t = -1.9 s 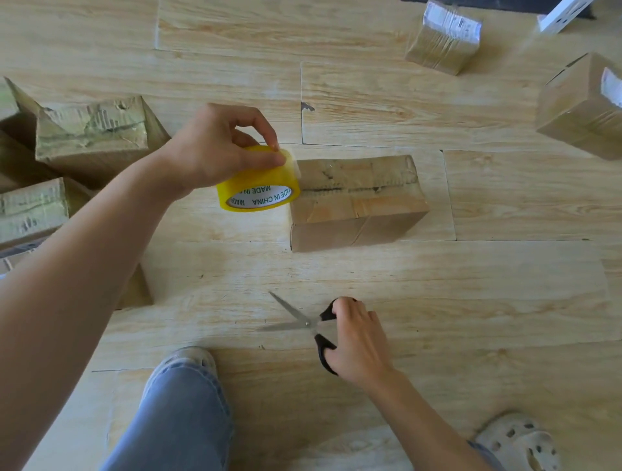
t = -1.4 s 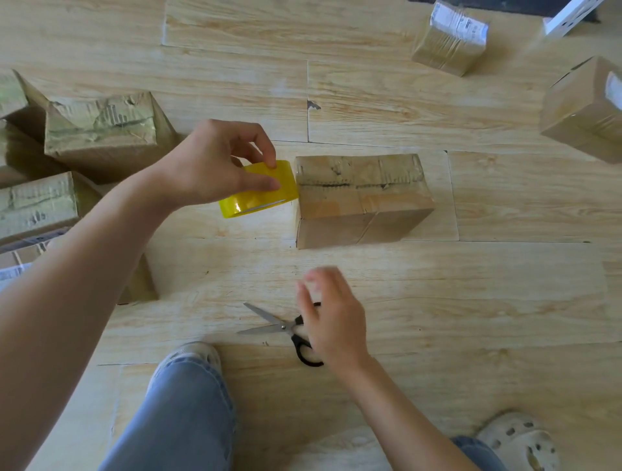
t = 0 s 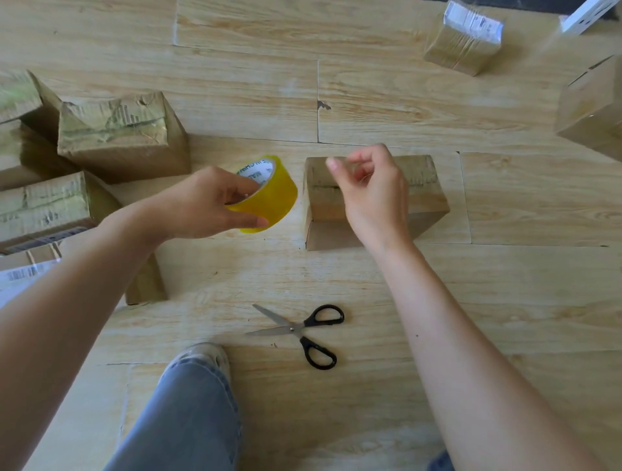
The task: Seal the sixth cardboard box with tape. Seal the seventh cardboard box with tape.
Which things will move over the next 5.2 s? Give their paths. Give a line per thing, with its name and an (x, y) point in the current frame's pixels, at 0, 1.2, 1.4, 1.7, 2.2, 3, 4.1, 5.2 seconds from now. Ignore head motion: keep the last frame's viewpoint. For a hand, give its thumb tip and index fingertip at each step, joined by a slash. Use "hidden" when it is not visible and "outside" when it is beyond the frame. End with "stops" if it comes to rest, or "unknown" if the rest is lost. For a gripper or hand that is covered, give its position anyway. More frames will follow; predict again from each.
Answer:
yellow tape roll: (262, 192) (263, 226) stops
long worn cardboard box: (374, 199) (374, 199) (374, 199) (374, 199) (375, 205) (393, 193) (168, 164) (156, 120)
left hand: (267, 223)/(257, 219) (321, 182)/(294, 169) (319, 184)/(294, 169) (321, 177)/(298, 164) (313, 174)/(296, 166) (314, 157)/(359, 179) (104, 173)/(120, 181) unknown
right hand: (327, 158)/(346, 161) (357, 217)/(366, 176) (397, 216)/(417, 177) (341, 213)/(347, 171) (411, 196)/(449, 163) (458, 193)/(429, 196) (216, 125)/(226, 132) unknown

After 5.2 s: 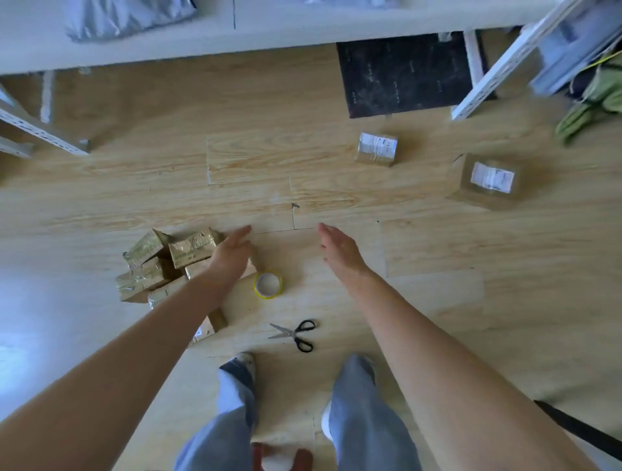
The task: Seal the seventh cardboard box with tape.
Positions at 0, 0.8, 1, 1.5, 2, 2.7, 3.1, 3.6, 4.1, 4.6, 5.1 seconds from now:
brown cardboard box with white shipping label: (486, 181) (486, 181) (486, 181) (486, 181) (480, 185) (525, 151) (512, 157) (414, 274) (340, 285) (332, 284) (330, 283)
left hand: (253, 248)/(253, 226) (555, 114)/(550, 98) (551, 115)/(546, 107) (494, 153)/(480, 148) (474, 166)/(463, 164) (509, 112)/(492, 122) (481, 110)/(468, 128) (347, 232)/(356, 251) (303, 266)/(302, 276) (305, 267)/(304, 269) (308, 273)/(300, 272)
right hand: (320, 225)/(317, 226) outside/(596, 147) outside/(596, 147) (540, 163)/(539, 172) (511, 185)/(513, 191) (567, 148)/(572, 158) (579, 154)/(566, 174) (478, 272)/(472, 278) (369, 298)/(376, 295) (352, 294)/(359, 280) (347, 290)/(359, 275)

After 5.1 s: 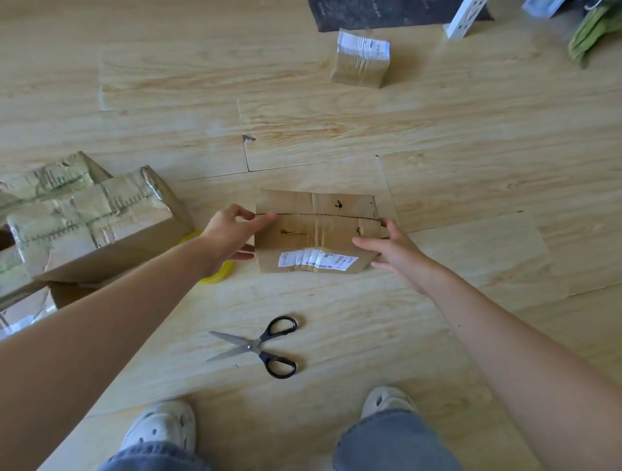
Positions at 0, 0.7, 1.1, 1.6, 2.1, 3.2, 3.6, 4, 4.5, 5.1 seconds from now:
yellow tape roll: (207, 258) (207, 258) (207, 258) (200, 254) (207, 255) (223, 225) (232, 238) (223, 241) (209, 219) (221, 169)
left hand: (274, 213)/(259, 219) (275, 218)/(281, 194) (280, 234)/(277, 201) (230, 242)/(220, 242) (216, 270)/(213, 278) (240, 215)/(211, 230) (248, 239)/(230, 249) (253, 226)/(214, 237) (236, 210)/(198, 214) (271, 171)/(238, 168)
right hand: (350, 241)/(364, 220) (331, 242)/(327, 206) (329, 248)/(319, 217) (329, 243)/(327, 205) (286, 250)/(282, 219) (260, 217)/(266, 215) (276, 190)/(283, 190) (330, 205)/(336, 206) (378, 216)/(386, 217) (401, 228)/(406, 233)

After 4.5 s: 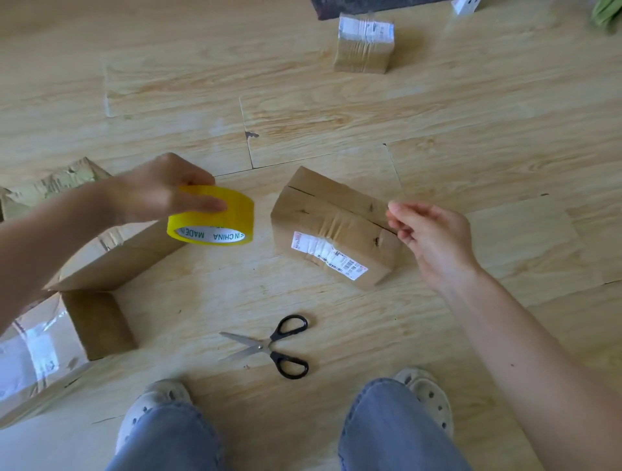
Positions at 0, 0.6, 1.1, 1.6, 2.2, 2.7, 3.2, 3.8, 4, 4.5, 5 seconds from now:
yellow tape roll: (211, 217) (228, 164) (249, 163) (249, 168) (230, 208) (220, 258) (225, 274) (214, 276) (213, 286) (208, 282) (207, 281)
black-handled scissors: (265, 346) (265, 346) (265, 346) (265, 346) (265, 346) (265, 346) (265, 346) (265, 346) (265, 346) (274, 341) (266, 313)
left hand: (234, 205)/(196, 211) (271, 164)/(237, 163) (297, 165)/(277, 160) (296, 171)/(276, 164) (279, 198)/(257, 192) (261, 232)/(231, 247) (257, 243)/(234, 262) (249, 266)/(249, 248) (252, 272)/(249, 261) (236, 272)/(244, 254) (234, 268)/(244, 253)
right hand: (386, 205)/(394, 206) (411, 217)/(417, 222) (429, 243)/(430, 249) (423, 245)/(422, 250) (415, 229)/(411, 236) (385, 219)/(387, 222) (256, 269)/(266, 219) (262, 271)/(265, 226) (266, 305)/(256, 288) (286, 340)/(290, 327) (241, 332)/(272, 340)

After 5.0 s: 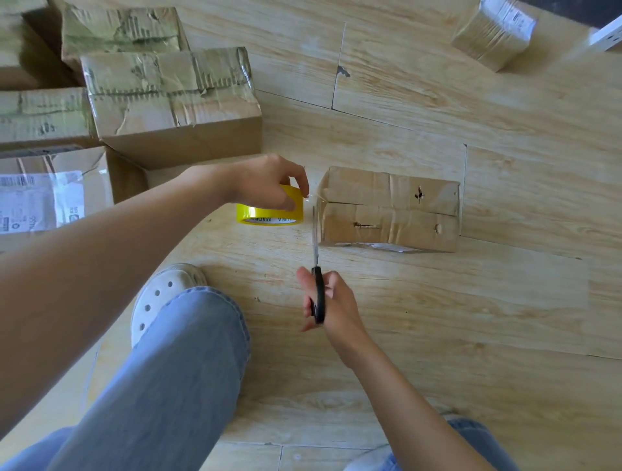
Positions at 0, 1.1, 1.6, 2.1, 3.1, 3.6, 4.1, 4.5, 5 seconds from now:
yellow tape roll: (269, 205) (263, 206) (238, 207) (242, 200) (261, 190) (297, 152) (278, 156) (239, 155) (239, 164)
black-handled scissors: (316, 260) (310, 239) (292, 277) (284, 274) stops
left hand: (295, 203)/(310, 193) (349, 190)/(286, 195) (302, 161)/(268, 199) (278, 149)/(272, 180) (279, 173)/(297, 170) (308, 155)/(280, 159) (320, 142)/(275, 144) (283, 132)/(232, 126) (281, 144)/(235, 136)
right hand: (295, 269)/(303, 286) (289, 241)/(311, 270) (290, 290)/(314, 282) (307, 244)/(311, 234) (284, 172)/(300, 168) (341, 133)/(332, 150) (450, 158)/(447, 165) (485, 182)/(486, 188) (460, 184)/(455, 190)

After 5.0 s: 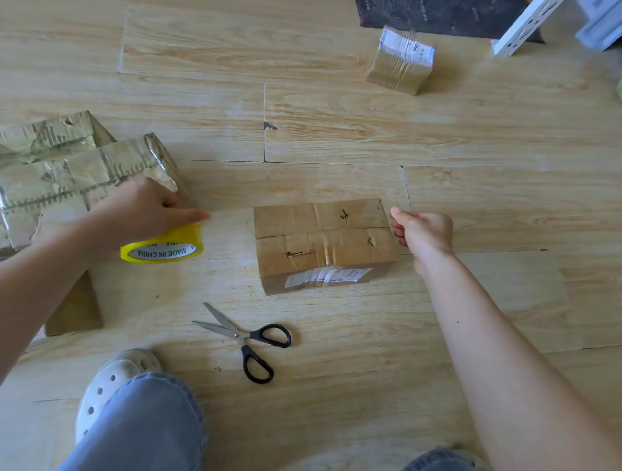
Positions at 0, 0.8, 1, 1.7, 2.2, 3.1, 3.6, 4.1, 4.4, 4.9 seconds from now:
yellow tape roll: (162, 241) (194, 248) (202, 251) (202, 257) (204, 259) (211, 259) (210, 259) (207, 262) (206, 252) (206, 243)
black-handled scissors: (240, 336) (240, 336) (240, 336) (240, 336) (240, 337) (265, 341) (259, 297) (258, 281) (266, 286) (263, 319)
left hand: (205, 211)/(152, 216) (242, 229)/(193, 240) (246, 234)/(197, 241) (247, 233)/(210, 244) (243, 237)/(242, 239) (239, 238)/(233, 247) (236, 236)/(232, 244) (238, 243)/(227, 246) (226, 249)/(217, 250) (271, 224)/(225, 229)
right hand: (391, 210)/(388, 216) (391, 212)/(440, 221) (361, 202)/(393, 168) (355, 244)/(391, 203) (253, 363)/(260, 355) (254, 370)/(277, 360) (228, 308)/(247, 336) (238, 290)/(255, 328) (244, 296)/(264, 330) (251, 327)/(279, 345)

